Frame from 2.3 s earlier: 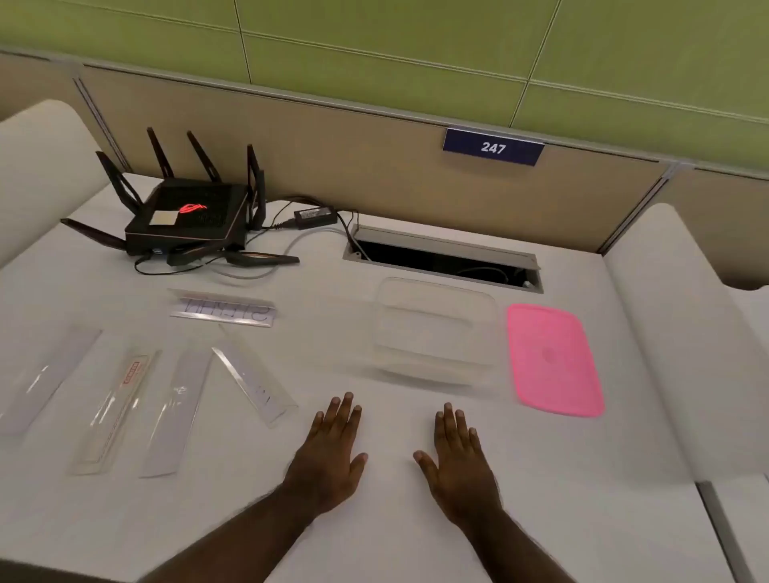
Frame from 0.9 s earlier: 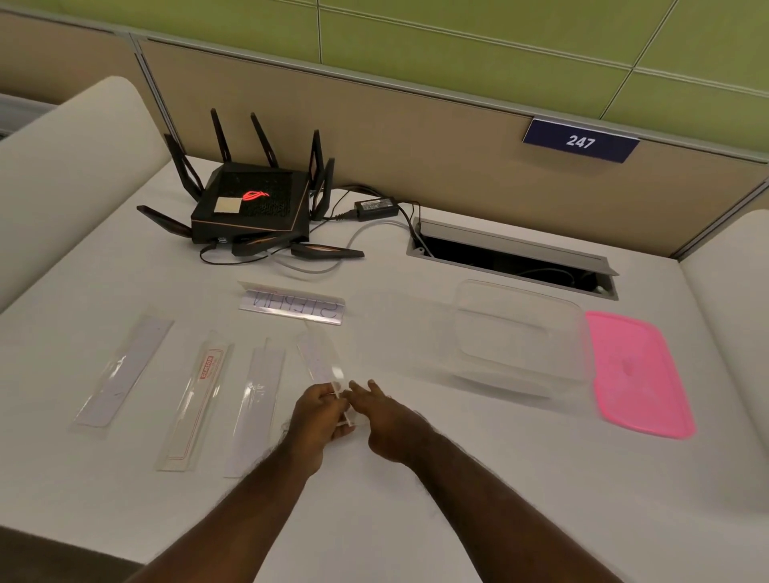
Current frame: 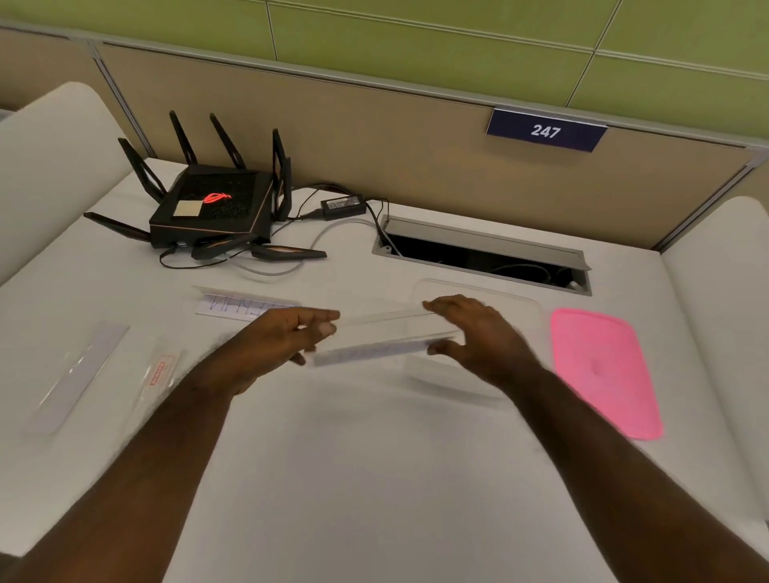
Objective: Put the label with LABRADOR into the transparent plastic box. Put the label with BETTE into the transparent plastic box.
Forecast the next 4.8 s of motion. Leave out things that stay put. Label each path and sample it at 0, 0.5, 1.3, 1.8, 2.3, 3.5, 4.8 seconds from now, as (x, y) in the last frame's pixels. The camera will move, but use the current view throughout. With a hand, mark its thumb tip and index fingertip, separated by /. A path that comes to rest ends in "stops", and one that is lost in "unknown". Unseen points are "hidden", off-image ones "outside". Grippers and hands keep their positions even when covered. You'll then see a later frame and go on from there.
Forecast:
LABRADOR label in clear holder: (384, 337) (482, 336) (468, 366) (461, 365) stops
BETTE label in clear holder: (209, 399) (209, 399) (209, 399) (209, 399) (209, 399) (231, 380) (481, 325)
left hand: (329, 326)/(339, 313) (437, 333)/(434, 306) (416, 354)/(409, 344) (445, 326)/(452, 319) (334, 329)/(331, 296) (205, 393)/(215, 378) (436, 318)/(434, 300)
right hand: (429, 346)/(426, 301) (515, 347)/(521, 318) (507, 361)/(515, 345) (491, 338)/(494, 316) (406, 293)/(409, 268) (285, 374)/(252, 326) (512, 338)/(525, 316)

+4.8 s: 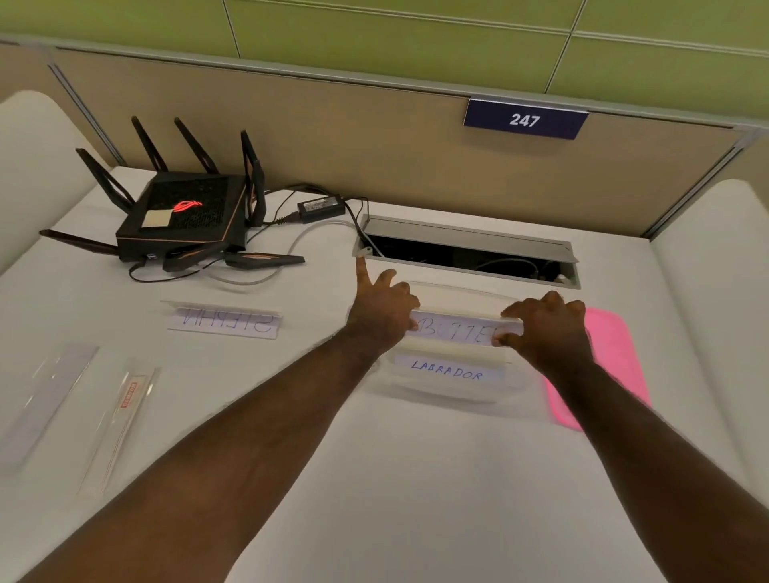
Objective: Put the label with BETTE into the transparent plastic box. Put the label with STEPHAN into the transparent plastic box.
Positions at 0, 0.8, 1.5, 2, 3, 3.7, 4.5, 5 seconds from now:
BETTE label in clear holder: (463, 329) (457, 337) (442, 335) stops
STEPHN label in clear holder: (225, 321) (225, 321) (225, 321) (225, 321) (232, 324) (241, 329) (416, 330) (462, 342)
left hand: (416, 324)/(414, 305) (399, 331)/(401, 321) (366, 313)/(366, 280) (238, 338)/(210, 304) (202, 315)/(193, 303) (232, 334)/(223, 318) (368, 341)/(372, 306) (419, 343)/(418, 321)
right hand: (496, 341)/(509, 317) (495, 341)/(506, 335) (463, 302)/(476, 292) (343, 296)/(352, 266) (285, 324)/(280, 313) (322, 357)/(268, 331) (460, 343)/(458, 307) (496, 360)/(507, 332)

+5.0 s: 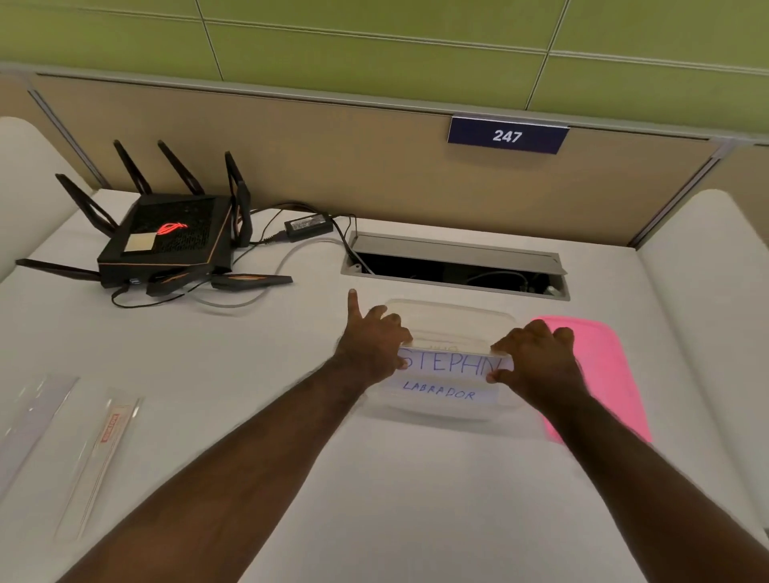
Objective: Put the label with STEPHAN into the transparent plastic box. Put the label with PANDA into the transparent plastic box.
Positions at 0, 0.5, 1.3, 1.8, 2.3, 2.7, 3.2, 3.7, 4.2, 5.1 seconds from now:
STEPHN label in clear holder: (452, 361) (444, 382) (435, 384) stops
PANDA label in clear holder: (99, 464) (99, 464) (99, 464) (99, 464) (99, 464) (99, 464) (150, 418) (282, 357) (419, 325) (447, 349)
left hand: (409, 363)/(408, 339) (397, 383)/(387, 370) (333, 372)/(325, 334) (229, 432)/(180, 392) (123, 497)/(73, 479) (80, 545)/(55, 503) (114, 447)/(123, 418) (246, 391)/(236, 347) (371, 321)/(369, 299) (411, 349)/(401, 329)
right hand: (488, 378)/(497, 348) (481, 396)/(491, 365) (422, 338)/(431, 302) (267, 397)/(273, 344) (141, 491)/(131, 428) (118, 506)/(99, 449) (213, 399)/(163, 368) (330, 353)/(320, 316) (453, 333)/(459, 309) (486, 353)/(492, 340)

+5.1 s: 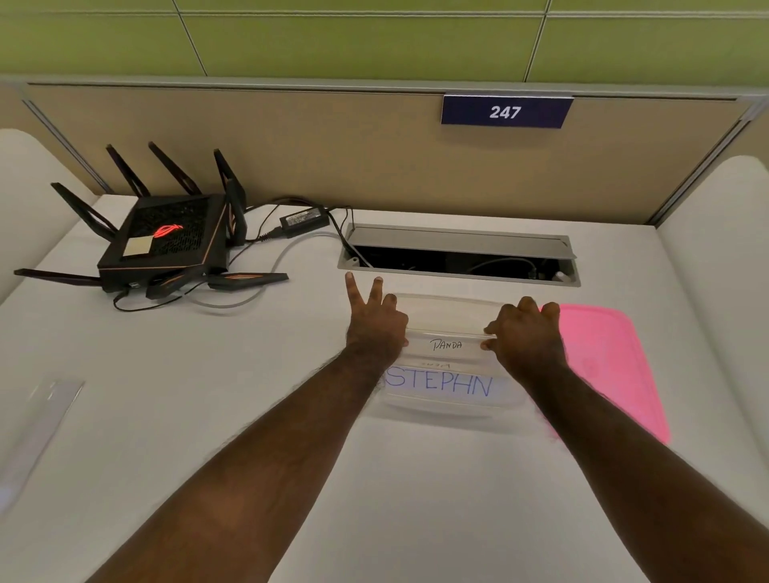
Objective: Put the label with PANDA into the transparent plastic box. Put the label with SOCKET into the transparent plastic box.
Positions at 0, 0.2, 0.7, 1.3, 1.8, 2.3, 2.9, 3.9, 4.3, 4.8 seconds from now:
SOCKET label in clear holder: (36, 439) (36, 439) (36, 439) (36, 439) (36, 439) (36, 439) (88, 395) (399, 317) (453, 335) (444, 346)
left hand: (407, 345)/(397, 324) (412, 336)/(402, 313) (347, 337)/(326, 296) (199, 399)/(149, 367) (75, 463)/(21, 447) outside (17, 454)/(38, 421) (337, 313)/(340, 293) (401, 327)/(401, 311) (385, 337)/(383, 335)
right hand: (486, 347)/(492, 332) (488, 338)/(495, 316) (422, 325)/(431, 291) (239, 361)/(241, 318) (124, 441)/(105, 398) (55, 482)/(31, 437) (148, 402)/(90, 364) (436, 317)/(434, 294) (491, 342)/(501, 318) (485, 351)/(494, 332)

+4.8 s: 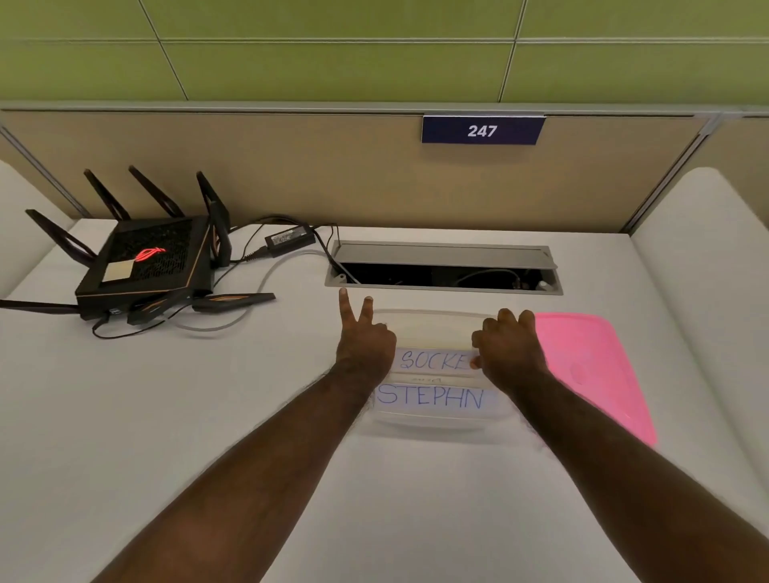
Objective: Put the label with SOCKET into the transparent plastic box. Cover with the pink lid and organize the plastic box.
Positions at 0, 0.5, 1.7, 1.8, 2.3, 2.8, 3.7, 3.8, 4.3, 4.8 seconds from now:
pink plastic lid: (591, 375) (591, 375) (621, 359) (615, 352) (443, 363) (431, 358) stops
left hand: (375, 354)/(373, 351) (476, 348)/(479, 326) (604, 397)/(594, 393) (577, 386)/(569, 384) (369, 390)/(367, 383) (357, 370)/(356, 356) (373, 413)/(370, 349) (372, 411)/(368, 351) (370, 415)/(380, 368) (372, 409)/(379, 371)
right hand: (475, 363)/(483, 343) (565, 329)/(570, 317) (702, 347)/(695, 334) (664, 345)/(690, 334) (494, 345)/(524, 326) (479, 336)/(513, 324) (468, 385)/(479, 335) (478, 419)/(484, 349) (494, 422)/(487, 378) (496, 420)/(490, 383)

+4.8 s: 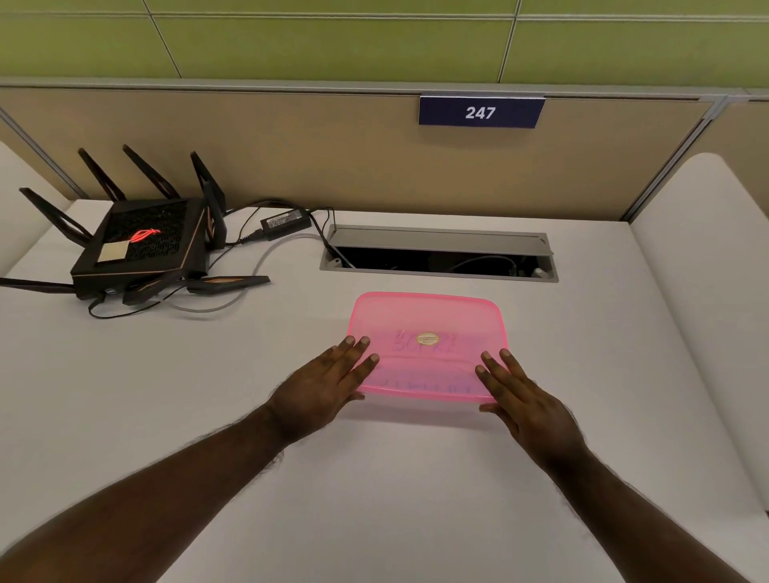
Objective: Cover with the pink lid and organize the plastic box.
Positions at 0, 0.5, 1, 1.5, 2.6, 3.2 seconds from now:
STEPHN label in clear holder: (423, 385) (423, 385) (423, 385) (423, 385) (378, 435) hidden
SOCKET label in clear holder: (425, 343) (425, 343) (425, 343) (425, 343) (390, 389) hidden
pink plastic lid: (428, 345) (427, 345) (427, 345) (426, 346) (386, 394) (359, 470)
transparent plastic box: (427, 362) (427, 362) (426, 359) (425, 360) (383, 411) (353, 483)
left hand: (362, 391)/(369, 353) (368, 403)/(367, 355) (372, 284)/(361, 303) (372, 286)/(356, 301) (300, 410)/(306, 409) (262, 494)/(265, 484)
right hand: (484, 403)/(479, 367) (477, 409)/(479, 370) (483, 286)/(487, 317) (481, 295)/(494, 319) (467, 413)/(468, 413) (449, 502)/(450, 492)

